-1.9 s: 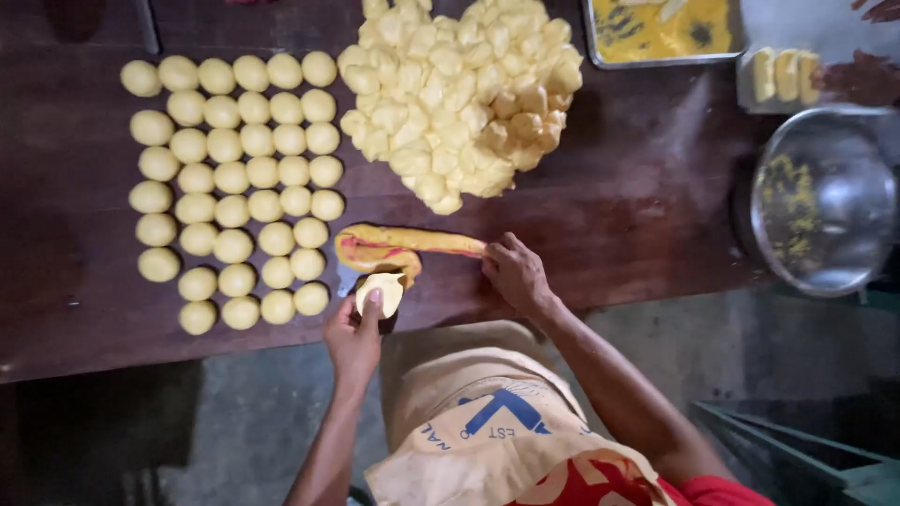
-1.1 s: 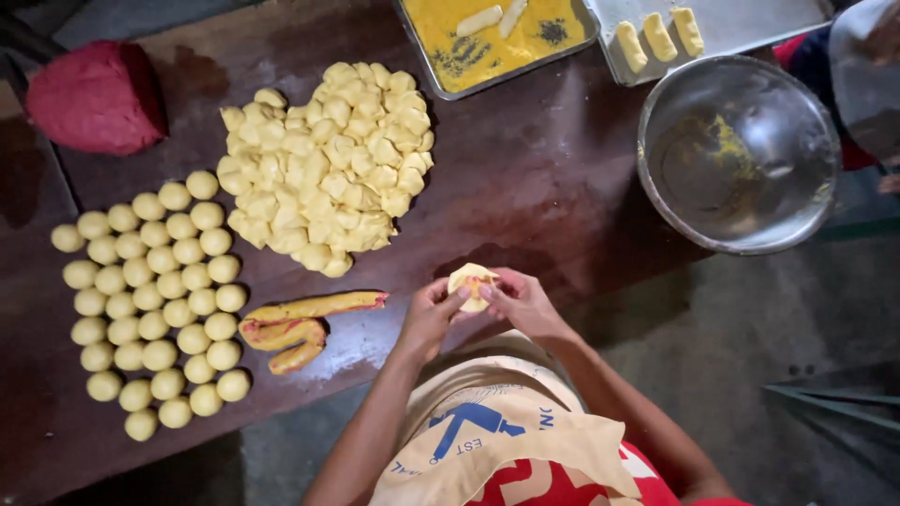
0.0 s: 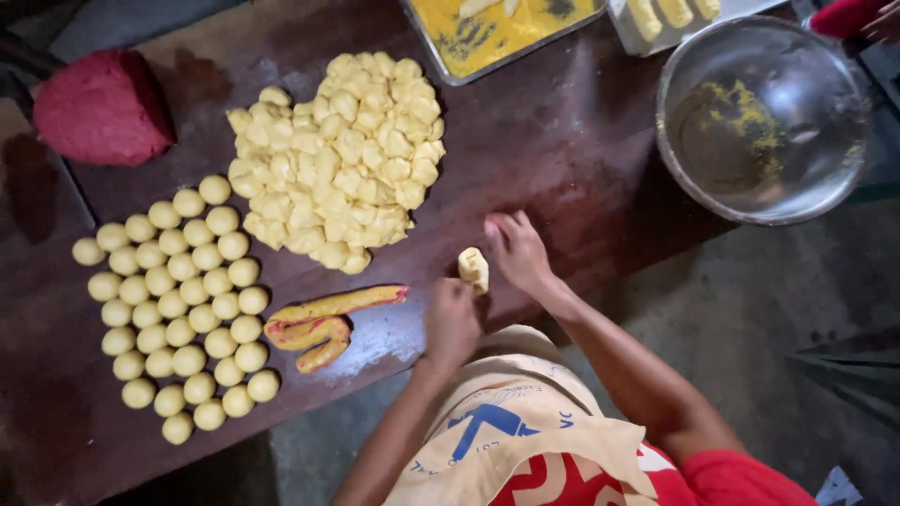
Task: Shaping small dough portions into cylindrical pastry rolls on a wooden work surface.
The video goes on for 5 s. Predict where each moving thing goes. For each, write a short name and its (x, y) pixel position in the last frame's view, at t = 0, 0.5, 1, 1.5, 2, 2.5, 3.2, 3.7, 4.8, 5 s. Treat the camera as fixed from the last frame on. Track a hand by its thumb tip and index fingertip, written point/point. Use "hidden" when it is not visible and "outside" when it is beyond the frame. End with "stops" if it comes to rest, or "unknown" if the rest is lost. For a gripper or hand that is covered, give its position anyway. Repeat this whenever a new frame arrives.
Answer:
pale yellow dough portion: (474, 270) (475, 292) (480, 280) (479, 276) (481, 285) (486, 280) (497, 292) hidden (472, 20) (472, 20)
left hand: (467, 288)/(471, 275) (521, 357)/(497, 306) (465, 268)/(464, 263) (475, 274)/(463, 260) (474, 291)/(473, 274) (476, 290)/(472, 269) (476, 309)/(465, 278) (351, 361)/(343, 349) (424, 322)/(420, 318) (318, 234)/(322, 225)
right hand: (489, 228)/(486, 219) (413, 236)/(447, 188) (478, 272)/(480, 267) (485, 274)/(491, 245) (487, 287)/(491, 271) (485, 289)/(485, 262) (480, 315)/(475, 269) (435, 261)/(435, 227) (553, 210)/(553, 236) unknown

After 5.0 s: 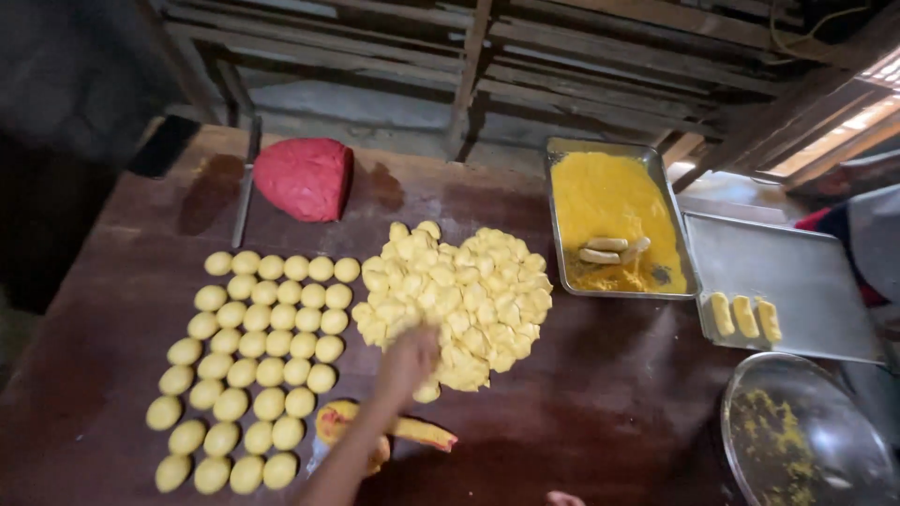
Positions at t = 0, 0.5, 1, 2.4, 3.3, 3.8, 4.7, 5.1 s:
pale yellow dough portion: (398, 232) (423, 232) (520, 484) (519, 475) (525, 447) (525, 450) (524, 457) (528, 459)
left hand: (432, 356)/(436, 348) (422, 227)/(418, 228) (512, 480)/(516, 482) (523, 466)/(511, 457) (510, 471)/(518, 452) outside/(533, 481) (515, 442)/(511, 434) (516, 453)/(520, 427)

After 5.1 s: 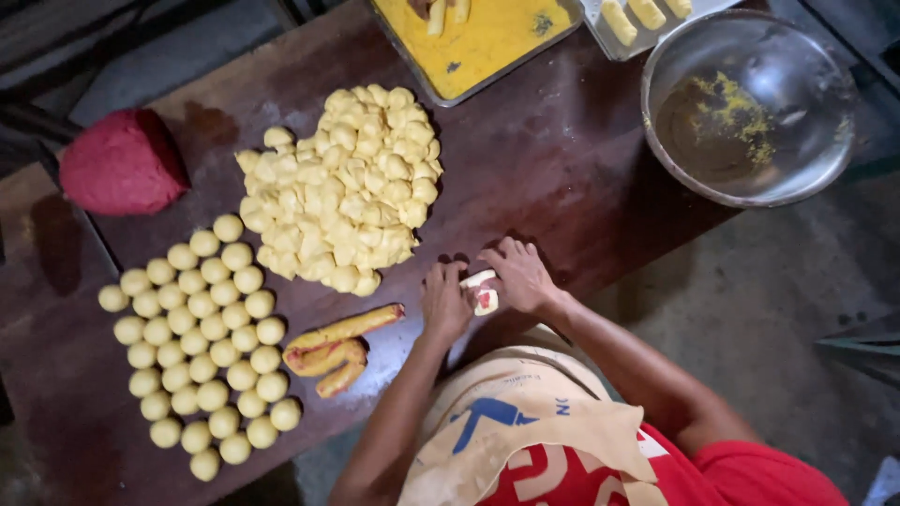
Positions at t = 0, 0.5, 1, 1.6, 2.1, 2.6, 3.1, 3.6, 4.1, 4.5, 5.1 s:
pale yellow dough portion: (481, 292) (484, 297) (491, 299) (496, 329) (510, 226) (523, 121) (487, 16) stops
pale yellow dough portion: hidden hidden hidden hidden hidden hidden hidden (231, 160) (443, 317) (359, 401) (325, 395)
left hand: (474, 293)/(465, 269) (476, 309)/(471, 295) (479, 317)/(475, 295) (417, 384)/(402, 352) (366, 422)/(352, 405) (472, 381)/(455, 361) (247, 215)/(257, 229) (235, 150)/(234, 149) (429, 315)/(446, 318) (357, 405)/(351, 409) (316, 391)/(326, 393)
right hand: (488, 284)/(483, 260) (489, 305)/(491, 287) (490, 310)/(488, 291) (459, 364)/(471, 322) (438, 273)/(449, 235) (539, 129)/(542, 114) (482, 318)/(474, 328) (489, 301)/(496, 282) (446, 311)/(430, 312) (410, 343)/(397, 334) (409, 314)/(420, 316)

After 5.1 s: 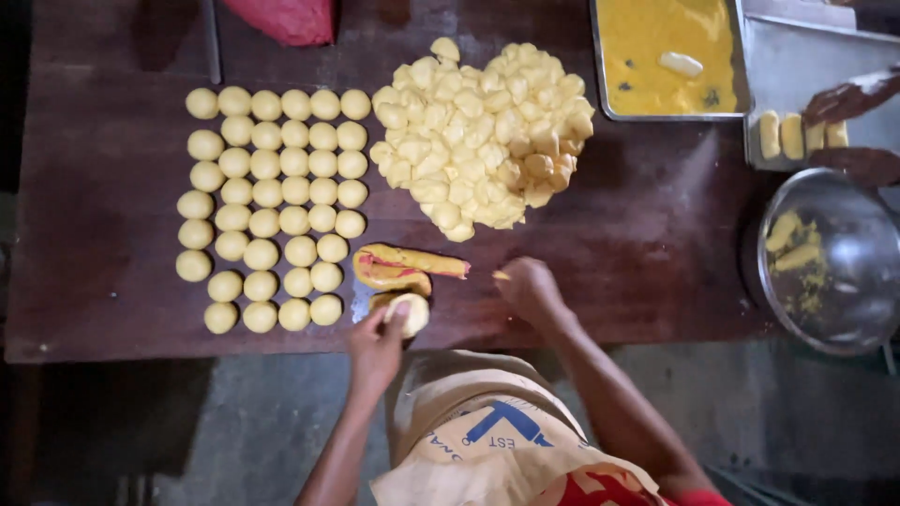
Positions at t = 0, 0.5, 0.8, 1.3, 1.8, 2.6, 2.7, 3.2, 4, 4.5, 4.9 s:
pale yellow dough portion: (408, 313) (552, 294) (543, 283) (538, 281) (536, 284) (534, 290) (531, 287) (533, 297) (542, 303) (535, 315) (522, 259)
left hand: (405, 306)/(406, 311) (584, 296)/(575, 283) (570, 283)/(561, 278) (551, 298)/(554, 276) (588, 354)/(569, 321) (554, 285)/(548, 280) (554, 282)/(548, 268) (552, 304)/(554, 289) (551, 313)/(558, 287) (485, 354)/(481, 326) (437, 339)/(425, 318)
right hand: (495, 278)/(501, 285) (614, 309)/(609, 289) (579, 286)/(584, 279) (556, 324)/(553, 294) (537, 238)/(574, 211) (569, 288)/(576, 284) (566, 284)/(581, 269) (570, 307)/(579, 300) (560, 314)/(571, 295) (521, 321)/(547, 287) (539, 228)/(573, 199)

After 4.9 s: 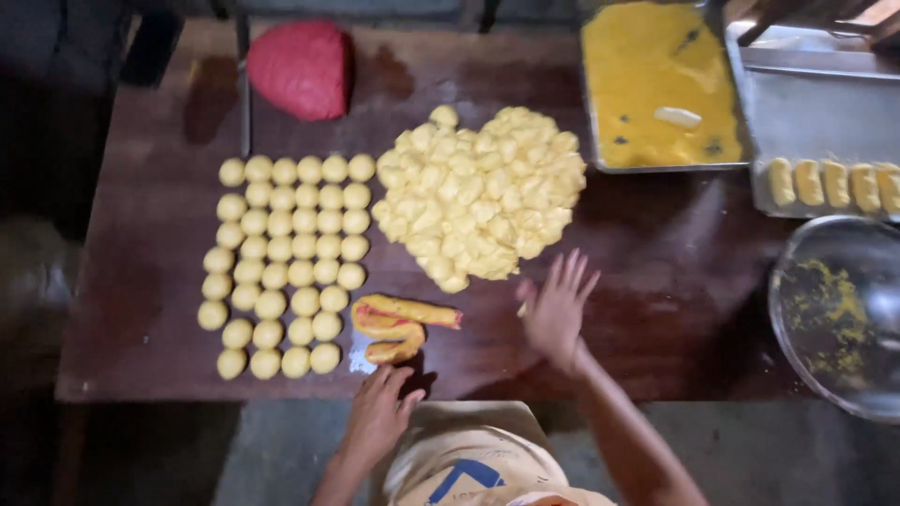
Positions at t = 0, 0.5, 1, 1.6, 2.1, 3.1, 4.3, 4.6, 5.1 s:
pale yellow dough portion: (523, 309) (641, 229) (668, 125) stops
pale yellow dough portion: (443, 117) (443, 117) (443, 117) (448, 126) (546, 356) (420, 363) (568, 330) (572, 336) (554, 343)
left hand: (420, 392)/(411, 370) (525, 423)/(513, 398) (480, 243)/(471, 225) (442, 130)/(447, 123) (534, 349)/(537, 356) (416, 355)/(420, 356) (563, 348)/(567, 346) (556, 357)/(562, 341) (583, 422)/(583, 370)
right hand: (526, 283)/(560, 255) (712, 259)/(708, 252) (559, 385)/(562, 385) (581, 370)/(587, 360) (561, 346)/(541, 354) (481, 340)/(478, 336) (549, 378)/(565, 343) (579, 335)/(580, 331) (524, 281)/(567, 250)

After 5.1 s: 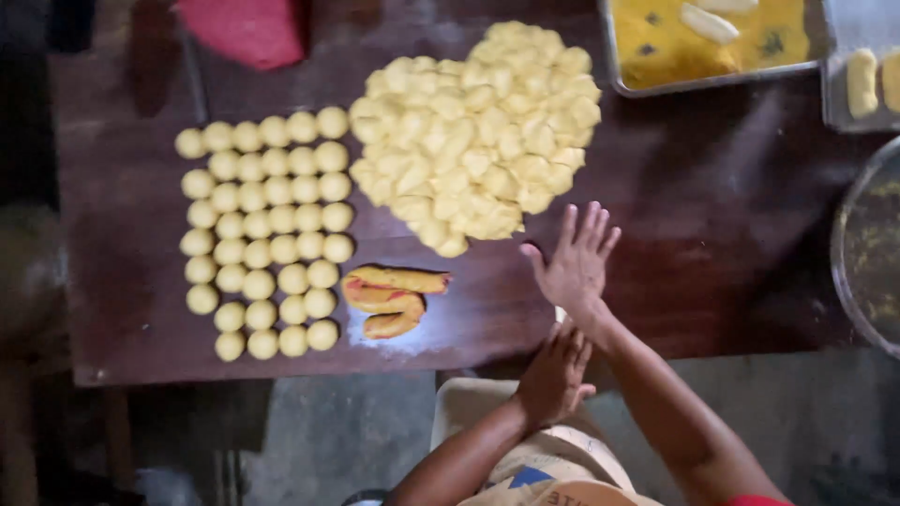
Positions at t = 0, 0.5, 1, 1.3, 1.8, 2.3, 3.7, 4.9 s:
pale yellow dough portion: (560, 313) (566, 300) (566, 301) (564, 305) (565, 309) (572, 320) (697, 114) (708, 32)
left hand: (593, 391)/(593, 338) (573, 293)/(572, 278) (566, 304)/(561, 287) (562, 310)/(561, 289) (565, 328)/(563, 311) (564, 339)/(564, 302) (523, 379)/(507, 343) (375, 190)/(357, 176)
right hand: (524, 245)/(574, 205) (577, 301)/(575, 283) (579, 303)/(597, 278) (578, 310)/(585, 287) (571, 328)/(576, 310) (565, 336)/(587, 300) (794, 191)/(784, 165) (508, 346)/(518, 330)

